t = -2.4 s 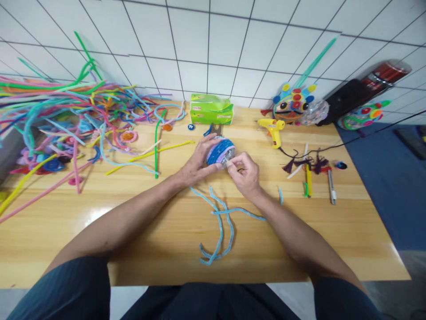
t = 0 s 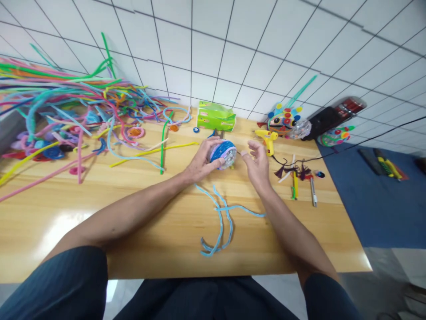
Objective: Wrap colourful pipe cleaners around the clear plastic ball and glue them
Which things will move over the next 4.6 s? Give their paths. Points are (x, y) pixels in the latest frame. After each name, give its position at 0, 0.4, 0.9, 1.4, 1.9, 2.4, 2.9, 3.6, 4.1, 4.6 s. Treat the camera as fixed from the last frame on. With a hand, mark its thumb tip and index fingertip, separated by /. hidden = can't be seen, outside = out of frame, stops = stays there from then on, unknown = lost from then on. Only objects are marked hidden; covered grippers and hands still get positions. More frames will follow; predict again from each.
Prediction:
left hand: (224, 161)/(223, 141) (219, 148)/(217, 138) (221, 151)/(218, 139) (223, 154)/(219, 141) (225, 158)/(221, 142) (223, 168)/(227, 146) (218, 157)/(215, 138) (217, 154)/(210, 136) (217, 154)/(213, 138) (244, 202)/(252, 180)
right hand: (241, 151)/(247, 144) (229, 163)/(238, 145) (226, 160)/(236, 147) (226, 164)/(235, 149) (226, 167)/(236, 153) (238, 159)/(239, 153) (254, 152)/(247, 158) (245, 154)/(235, 160) unknown

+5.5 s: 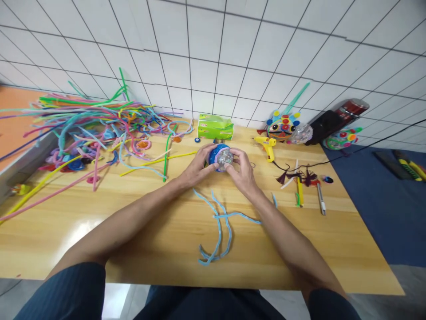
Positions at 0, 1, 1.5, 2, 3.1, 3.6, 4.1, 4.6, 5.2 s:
right hand: (225, 164)/(228, 151) (220, 164)/(231, 152) (220, 165)/(231, 150) (221, 167)/(230, 152) (218, 169)/(231, 152) (215, 170)/(230, 152) stops

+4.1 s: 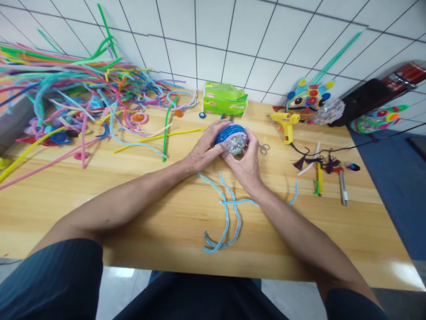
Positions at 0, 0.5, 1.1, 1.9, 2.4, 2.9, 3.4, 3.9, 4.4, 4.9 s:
right hand: (222, 151)/(242, 129) (221, 151)/(242, 129) (221, 151)/(241, 129) (220, 153)/(242, 127) (222, 152)/(241, 127) (222, 150)/(242, 127) (230, 148)/(245, 124) (232, 151)/(240, 127) stops

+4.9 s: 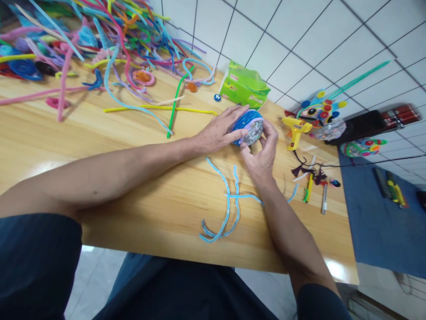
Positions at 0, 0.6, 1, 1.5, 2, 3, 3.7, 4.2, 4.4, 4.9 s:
left hand: (244, 135)/(251, 109) (246, 141)/(253, 112) (245, 153)/(254, 113) (245, 152)/(254, 114) (244, 155)/(254, 113) (244, 154)/(254, 114) (245, 152)/(257, 117) (248, 146)/(257, 118) (249, 143)/(257, 118) (248, 141)/(254, 115)
right hand: (241, 146)/(261, 122) (251, 137)/(262, 127) (249, 138)/(262, 128) (248, 139)/(262, 128) (247, 139)/(262, 129) (247, 140)/(262, 130) (246, 142)/(262, 131) (249, 144)/(262, 131) (243, 148)/(262, 129) (240, 148)/(260, 127)

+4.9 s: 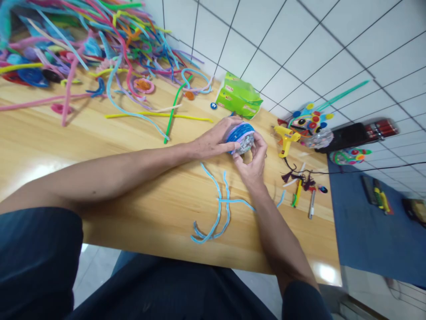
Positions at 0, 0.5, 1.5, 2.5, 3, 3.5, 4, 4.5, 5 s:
clear plastic ball wrapped in blue and lilac pipe cleaners: (241, 139) (239, 138) (239, 137) (239, 137) (239, 139) (238, 139) (238, 138) (238, 138) (239, 127)
left hand: (240, 148)/(246, 124) (239, 147)/(239, 122) (238, 143)/(238, 121) (237, 143)/(238, 120) (239, 144)/(239, 121) (234, 143)/(238, 122) (233, 145)/(242, 122) (237, 143)/(243, 122) (239, 118)/(235, 109)
right hand: (233, 154)/(252, 135) (231, 151)/(251, 132) (228, 149)/(252, 130) (229, 149)/(251, 131) (231, 151)/(252, 132) (231, 153)/(251, 133) (229, 154)/(250, 134) (229, 151)/(249, 132) (253, 139)/(256, 124)

